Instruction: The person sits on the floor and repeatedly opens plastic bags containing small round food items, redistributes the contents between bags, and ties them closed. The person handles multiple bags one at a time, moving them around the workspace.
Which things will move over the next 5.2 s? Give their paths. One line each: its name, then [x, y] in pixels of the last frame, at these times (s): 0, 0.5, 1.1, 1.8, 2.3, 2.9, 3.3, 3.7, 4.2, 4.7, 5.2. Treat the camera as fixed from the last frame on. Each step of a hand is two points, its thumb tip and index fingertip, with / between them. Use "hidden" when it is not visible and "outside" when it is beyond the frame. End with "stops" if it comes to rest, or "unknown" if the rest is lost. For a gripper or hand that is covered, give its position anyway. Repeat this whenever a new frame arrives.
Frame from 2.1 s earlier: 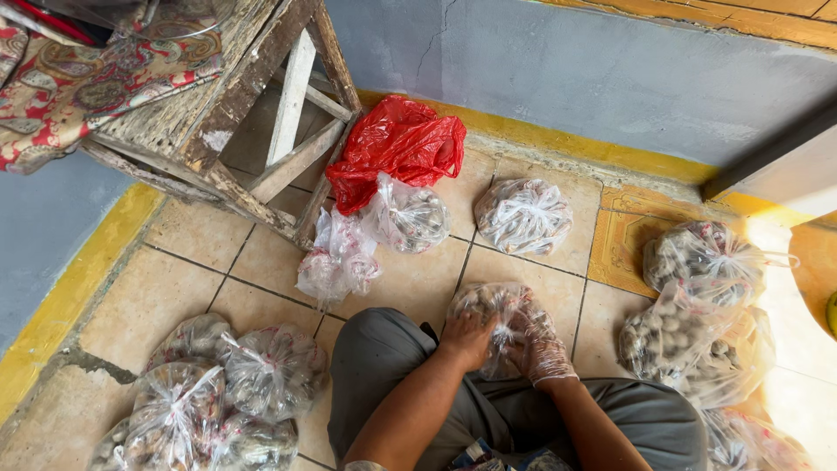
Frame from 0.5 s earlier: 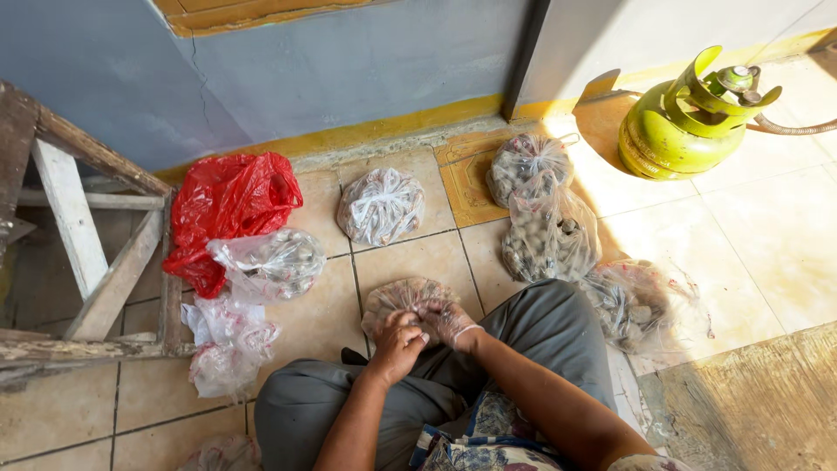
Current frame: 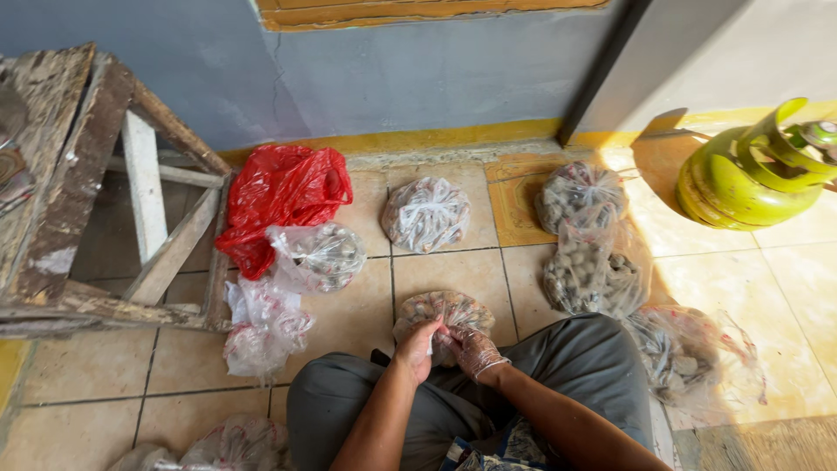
clear plastic bag of tan food balls: [443, 322] [445, 321] [441, 325] [444, 327] [440, 327] [504, 220] [548, 151] stops
left hand: [441, 310]/[444, 324] [420, 299]/[440, 301] [433, 336]/[449, 312] [445, 337]/[453, 321] [454, 321]/[454, 314] [436, 302]/[432, 298] [442, 301]/[439, 301] [443, 312]/[438, 303] [328, 347]/[316, 333] [356, 352]/[337, 341] [344, 340]/[333, 340]
right hand: [444, 339]/[439, 331] [436, 320]/[435, 327] [445, 335]/[445, 337] [479, 306]/[479, 307] [469, 295]/[465, 300] [520, 137]/[525, 149] [542, 165]/[544, 165] [512, 300]/[500, 301] [502, 295]/[501, 300] [489, 305]/[488, 308] [436, 246]/[443, 227]

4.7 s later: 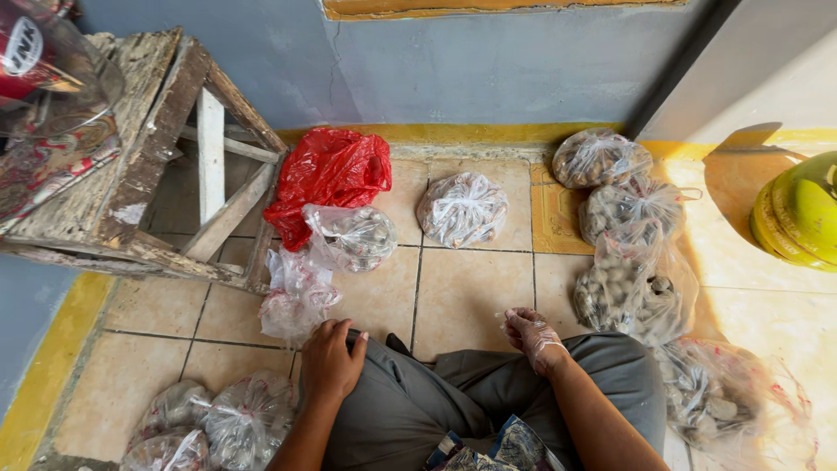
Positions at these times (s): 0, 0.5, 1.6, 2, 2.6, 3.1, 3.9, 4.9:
clear plastic bag of brown food pieces: [462, 209] [460, 210] [461, 329] [457, 332] [465, 342] stops
left hand: [363, 334]/[348, 321] [354, 321]/[345, 320] [457, 345]/[465, 330] [474, 383]/[471, 365] [414, 370]/[408, 370] [417, 382]/[409, 341] [415, 381]/[407, 344] [421, 377]/[409, 339]
right hand: [506, 311]/[505, 314] [462, 244]/[473, 227] [478, 355]/[476, 341] [498, 326]/[488, 328] [534, 350]/[540, 320] [525, 371]/[531, 325] [525, 366]/[532, 324] [520, 319]/[527, 296]

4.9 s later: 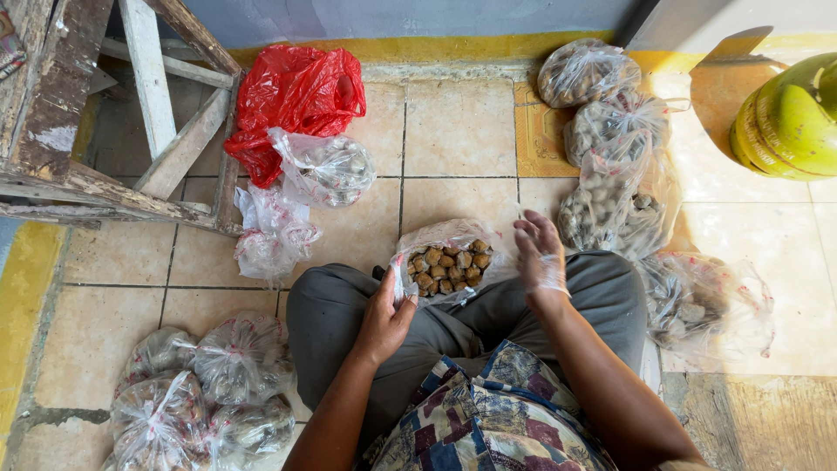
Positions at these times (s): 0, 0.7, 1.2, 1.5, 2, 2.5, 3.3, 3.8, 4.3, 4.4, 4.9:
clear plastic bag of brown food pieces: [447, 263] [450, 266] [449, 266] [458, 257] [474, 267] [475, 269] [449, 273] [463, 273] [473, 254] [478, 246] [446, 241]
left hand: [413, 297]/[398, 262] [416, 299]/[400, 256] [415, 300]/[399, 258] [472, 258]/[446, 227] [436, 302]/[419, 257] [434, 310]/[420, 263] [417, 317]/[406, 272] [419, 317]/[411, 273] [425, 289]/[424, 288] [443, 282]/[442, 278] [466, 251]/[468, 243]
right hand: [512, 234]/[518, 210] [517, 257]/[516, 234] [522, 253]/[521, 233] [524, 255]/[523, 236] [556, 270]/[558, 247] [552, 271]/[555, 245] [508, 267]/[494, 244] [544, 272]/[540, 244] [516, 216]/[511, 195] [491, 191]/[488, 169] [468, 209]/[453, 193]

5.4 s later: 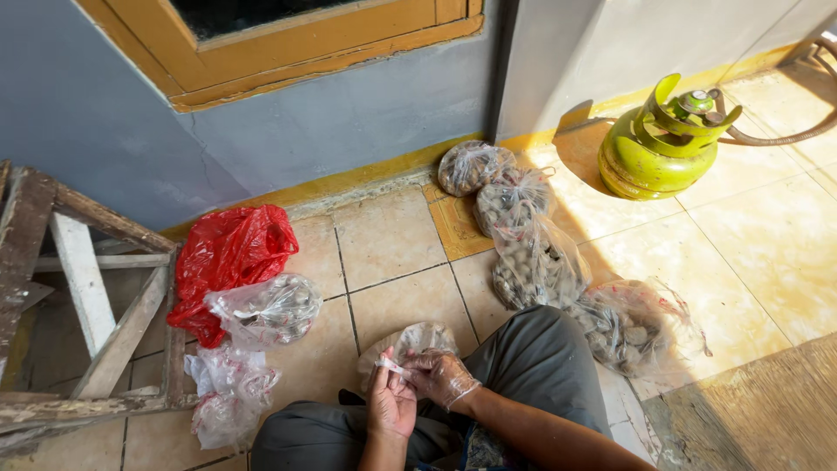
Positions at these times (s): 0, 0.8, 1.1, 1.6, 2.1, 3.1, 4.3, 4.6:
left hand: [381, 355]/[392, 342] [396, 379]/[391, 343] [408, 384]/[387, 339] [400, 366]/[399, 356] [392, 351]/[384, 346] [409, 358]/[416, 361] [405, 374]/[412, 348] [403, 373]/[409, 347]
right hand: [406, 379]/[401, 372] [426, 376]/[422, 352] [422, 360]/[415, 343] [417, 376]/[404, 346] [424, 361]/[421, 341] [405, 382]/[398, 377] [414, 377]/[417, 376] [417, 369]/[417, 366]

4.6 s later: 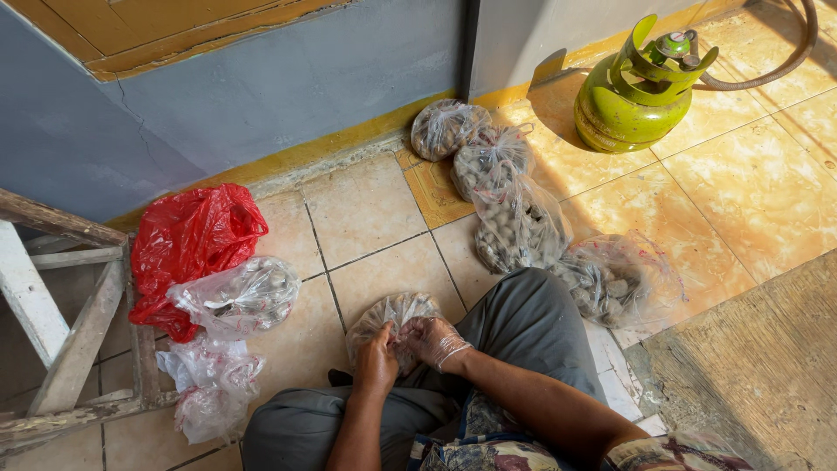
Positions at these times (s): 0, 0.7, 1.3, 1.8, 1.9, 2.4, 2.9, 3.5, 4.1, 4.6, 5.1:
clear plastic bag of brown food pieces: [394, 328] [391, 331] [390, 333] [393, 334] [392, 333] [389, 331] [433, 192] [474, 116] stops
left hand: [388, 345]/[392, 319] [404, 336]/[406, 326] [343, 357]/[317, 329] [281, 387]/[263, 380] [283, 384]/[267, 377] [281, 382]/[268, 376] [279, 380]/[268, 377] [280, 378]/[269, 374] [277, 373]/[267, 373] [277, 377]/[266, 377] [280, 383]/[269, 382]
right hand: [403, 340]/[402, 337] [416, 309]/[416, 306] [406, 324]/[403, 318] [402, 323]/[400, 317] [402, 318]/[400, 313] [386, 292]/[381, 291] [415, 111]/[419, 120] [460, 171]/[461, 169] [430, 300]/[427, 293] [475, 217]/[488, 191] [559, 213]/[563, 199]

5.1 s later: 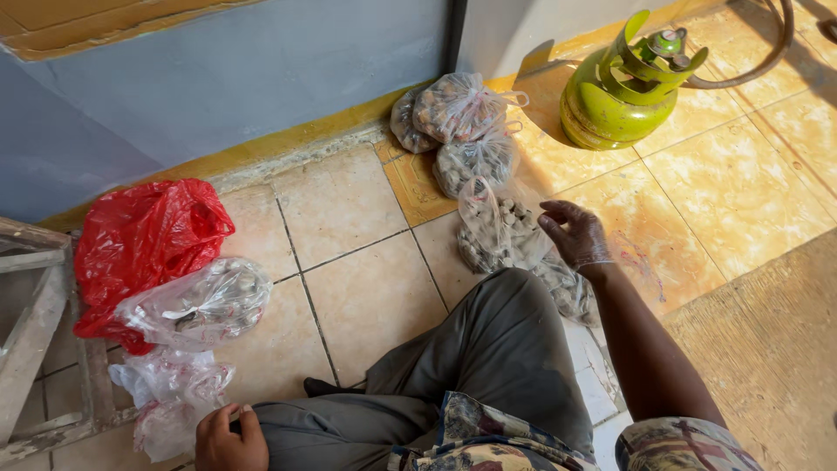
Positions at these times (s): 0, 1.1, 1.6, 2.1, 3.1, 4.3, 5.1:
open plastic bag of grey food chunks: [575, 284] [575, 284] [575, 284] [584, 282] [465, 261] [561, 262] hidden
right hand: [544, 220]/[548, 205] [649, 277]/[665, 272] [651, 260]/[656, 254] [635, 245]/[630, 246] [538, 191]/[536, 191] [607, 200]/[598, 194] unknown

